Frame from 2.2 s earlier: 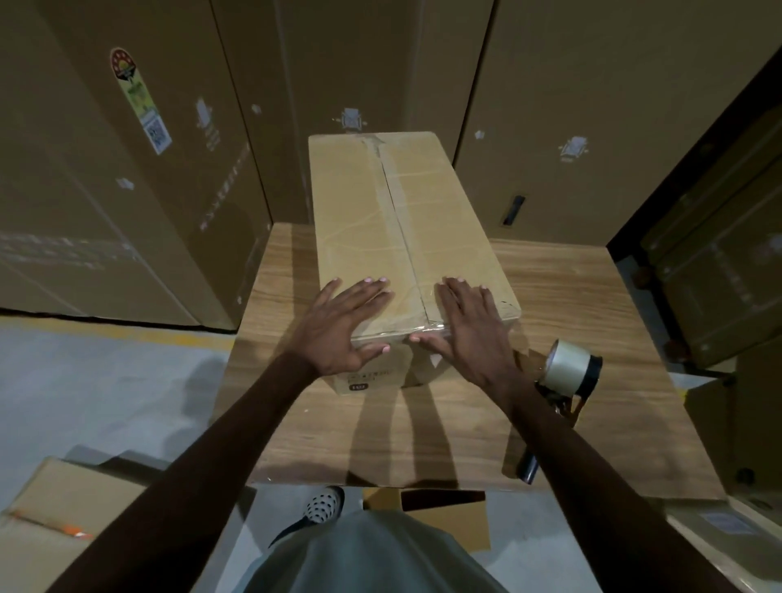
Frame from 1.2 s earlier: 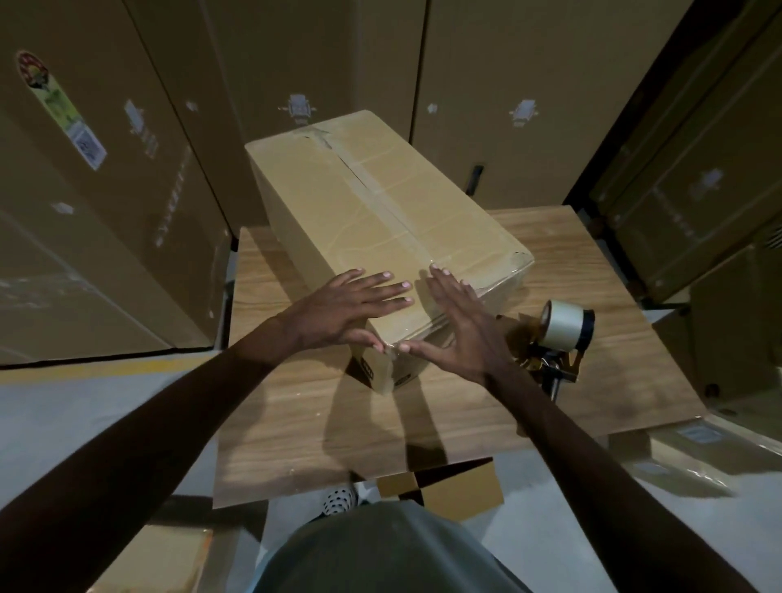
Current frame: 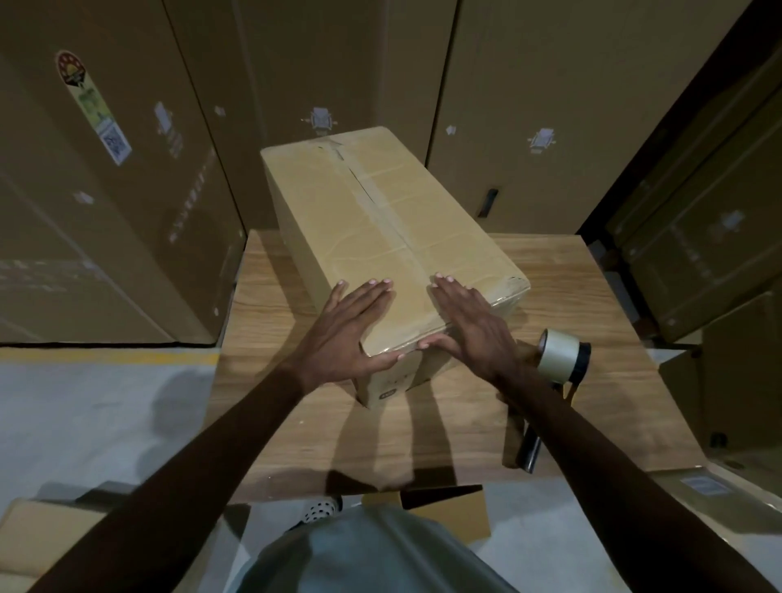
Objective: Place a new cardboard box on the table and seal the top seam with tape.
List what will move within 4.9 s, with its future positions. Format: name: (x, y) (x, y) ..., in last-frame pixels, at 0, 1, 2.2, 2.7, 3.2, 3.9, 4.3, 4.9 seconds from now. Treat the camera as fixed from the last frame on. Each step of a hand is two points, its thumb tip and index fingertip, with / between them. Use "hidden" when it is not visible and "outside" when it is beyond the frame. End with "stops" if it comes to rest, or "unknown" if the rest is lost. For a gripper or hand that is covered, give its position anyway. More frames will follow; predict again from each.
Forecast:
cardboard box with clear tape: (389, 251) (399, 236) (398, 259) stops
left hand: (398, 351)/(391, 287) (403, 324)/(382, 289) (372, 205)/(361, 184) (380, 158)/(367, 128) (369, 145)/(343, 124) (363, 148)/(347, 128) (365, 171)/(355, 151) (366, 208)/(359, 187)
right hand: (421, 335)/(435, 285) (420, 322)/(424, 291) (399, 204)/(404, 181) (383, 142)/(386, 130) (415, 135)/(410, 129) (374, 162)/(381, 144) (376, 186)/(383, 167) (381, 229)/(389, 212)

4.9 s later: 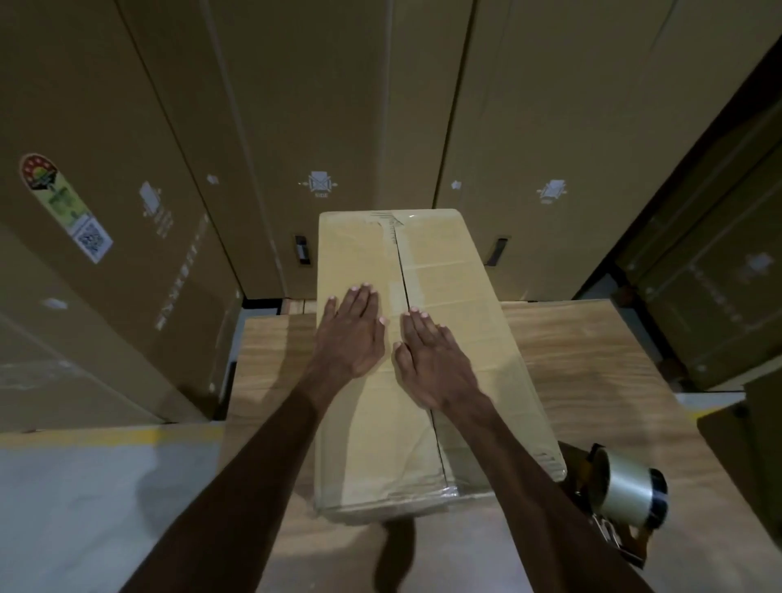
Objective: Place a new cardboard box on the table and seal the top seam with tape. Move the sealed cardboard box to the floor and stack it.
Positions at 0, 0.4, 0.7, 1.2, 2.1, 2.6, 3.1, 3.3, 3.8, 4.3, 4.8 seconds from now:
cardboard box with clear tape: (422, 355) (422, 355) (422, 355) (408, 363) (498, 369) outside outside outside outside outside outside
left hand: (380, 316)/(369, 287) (379, 337)/(370, 306) (384, 385)/(366, 348) (482, 562)/(419, 458) outside outside outside outside outside outside outside
right hand: (400, 344)/(406, 315) (411, 424)/(421, 377) (411, 432)/(421, 383) (508, 544)/(503, 451) outside outside outside outside outside outside outside

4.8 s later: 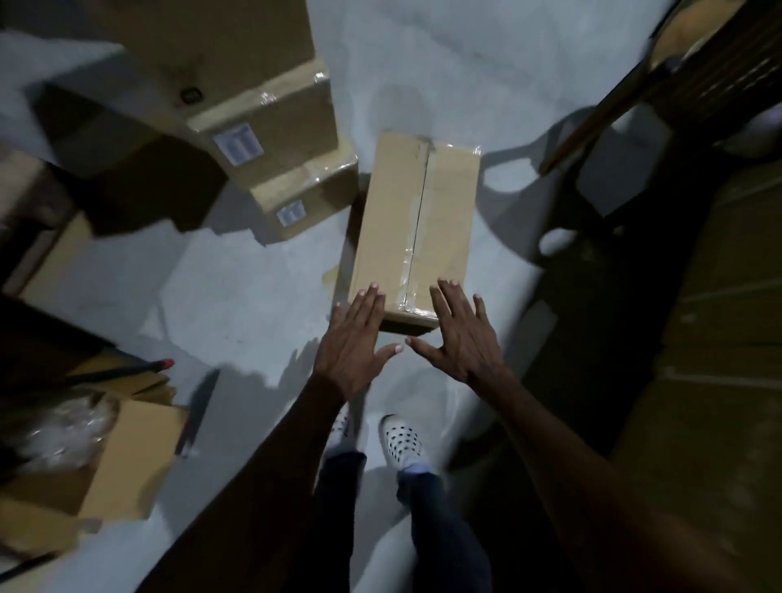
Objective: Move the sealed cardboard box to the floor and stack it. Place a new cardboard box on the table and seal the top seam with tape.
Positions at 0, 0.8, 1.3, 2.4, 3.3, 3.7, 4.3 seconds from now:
left hand: (403, 339)/(379, 287) outside unknown
right hand: (409, 334)/(437, 288) outside outside outside outside unknown

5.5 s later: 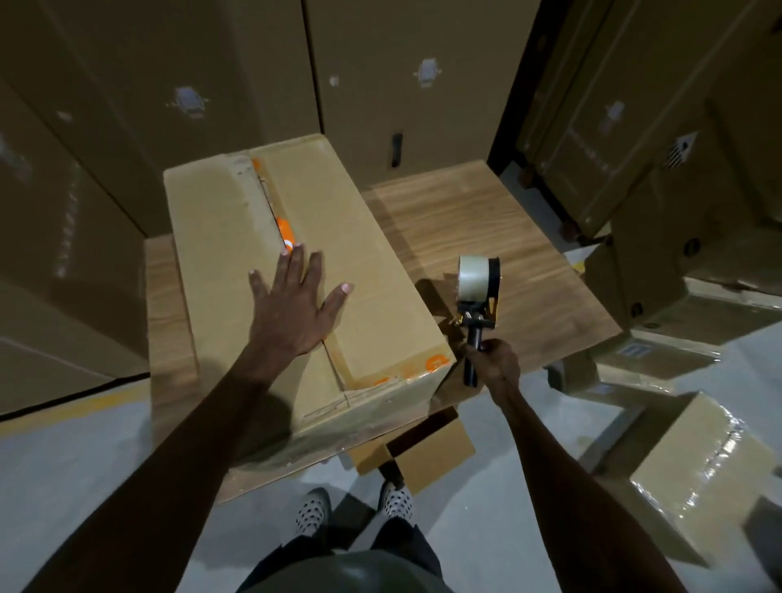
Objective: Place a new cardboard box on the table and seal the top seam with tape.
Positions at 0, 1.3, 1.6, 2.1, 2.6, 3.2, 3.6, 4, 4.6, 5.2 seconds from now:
yellow and black tape dispenser: (477, 306) (416, 177) (398, 176) (399, 178) (378, 187) (313, 180) (287, 177) (286, 177) (286, 195) (277, 214)
left hand: (345, 285)/(316, 250) (361, 192)/(370, 156) (338, 198)/(344, 194) (342, 196)/(348, 193) (292, 177)/(296, 171) (272, 150)/(270, 154) (256, 138)/(253, 139) (252, 134)/(249, 144) (221, 121)/(218, 127) (266, 169)/(260, 146)
right hand: (460, 346)/(471, 357) (395, 230)/(394, 234) (382, 230)/(379, 236) (392, 239)/(390, 242) (380, 255)/(378, 258) (326, 241)/(318, 240) (296, 237)/(294, 246) (297, 233)/(292, 240) (291, 242)/(295, 253) (294, 257)/(294, 275)

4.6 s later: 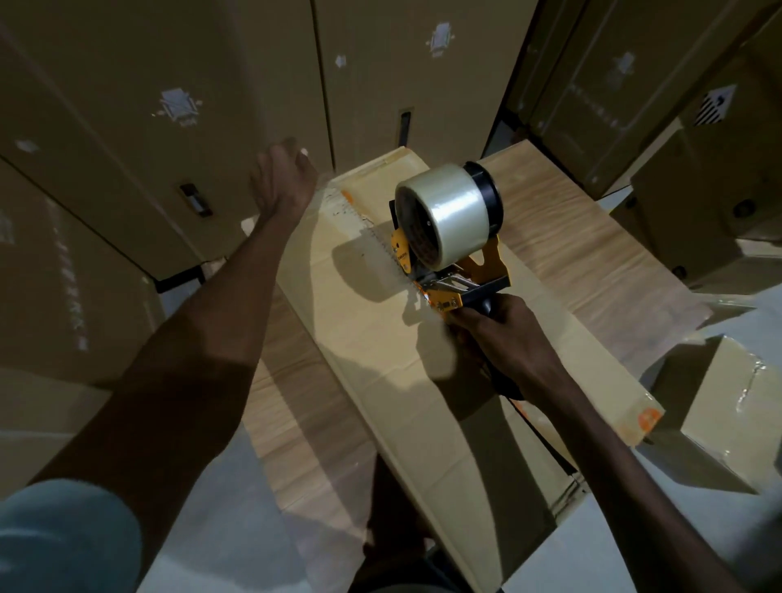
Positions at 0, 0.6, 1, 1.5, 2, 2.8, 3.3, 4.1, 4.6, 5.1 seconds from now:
yellow and black tape dispenser: (452, 254) (455, 280) (489, 314) (530, 374) (551, 397) (656, 516) (663, 543) (621, 533) (745, 475) (738, 280)
left hand: (298, 152)/(286, 157) (363, 206)/(340, 174) (388, 232)/(368, 197) (405, 258)/(380, 219) (435, 304)/(410, 257) (495, 366)/(458, 316) (526, 390)/(479, 339) (526, 390)/(479, 340) (526, 390)/(479, 340) (536, 383)/(477, 342)
right hand: (452, 305)/(450, 313) (465, 325)/(471, 346) (497, 370)/(491, 387) (545, 430)/(547, 454) (567, 458)/(584, 491) outside outside outside (695, 519)/(731, 550) (702, 322)/(726, 336)

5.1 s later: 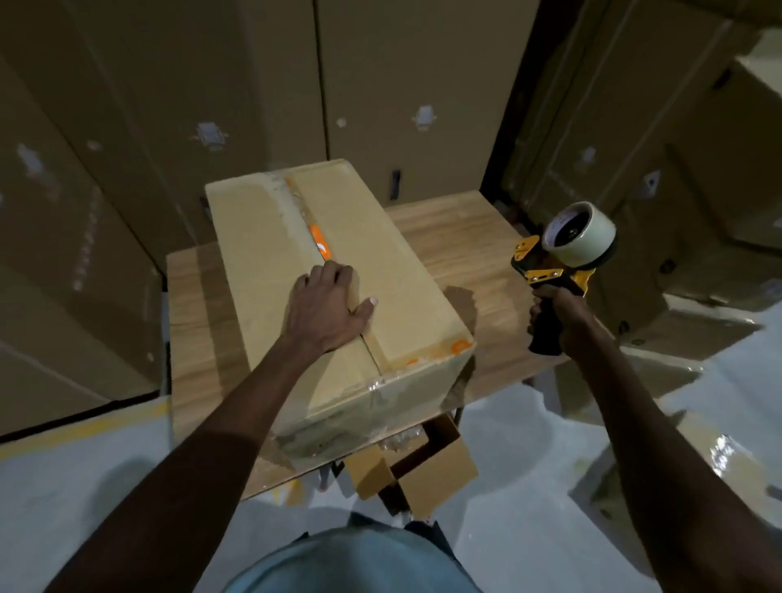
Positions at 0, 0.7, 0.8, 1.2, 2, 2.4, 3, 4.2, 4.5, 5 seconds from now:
cardboard box with orange tape remnants: (336, 300) (316, 289) (316, 289) (323, 296) (340, 294) (334, 286) stops
yellow and black tape dispenser: (562, 263) (497, 302) (498, 303) (502, 301) stops
left hand: (371, 301)/(346, 280) (374, 301)/(348, 274) (375, 300)/(347, 272) (373, 306)/(351, 278) (383, 409)/(347, 339) (368, 414)/(351, 337) (328, 324)/(300, 293) (272, 179)/(273, 167) (272, 179)/(275, 169) (288, 193)/(287, 176)
right hand: (537, 296)/(546, 302) (489, 334)/(493, 339) (492, 331)/(495, 336) (501, 329)/(519, 330) (386, 378)/(397, 340) (387, 392)/(398, 338) (373, 313)/(372, 295) (278, 183)/(286, 173) (280, 185)/(286, 173) (289, 220)/(296, 201)

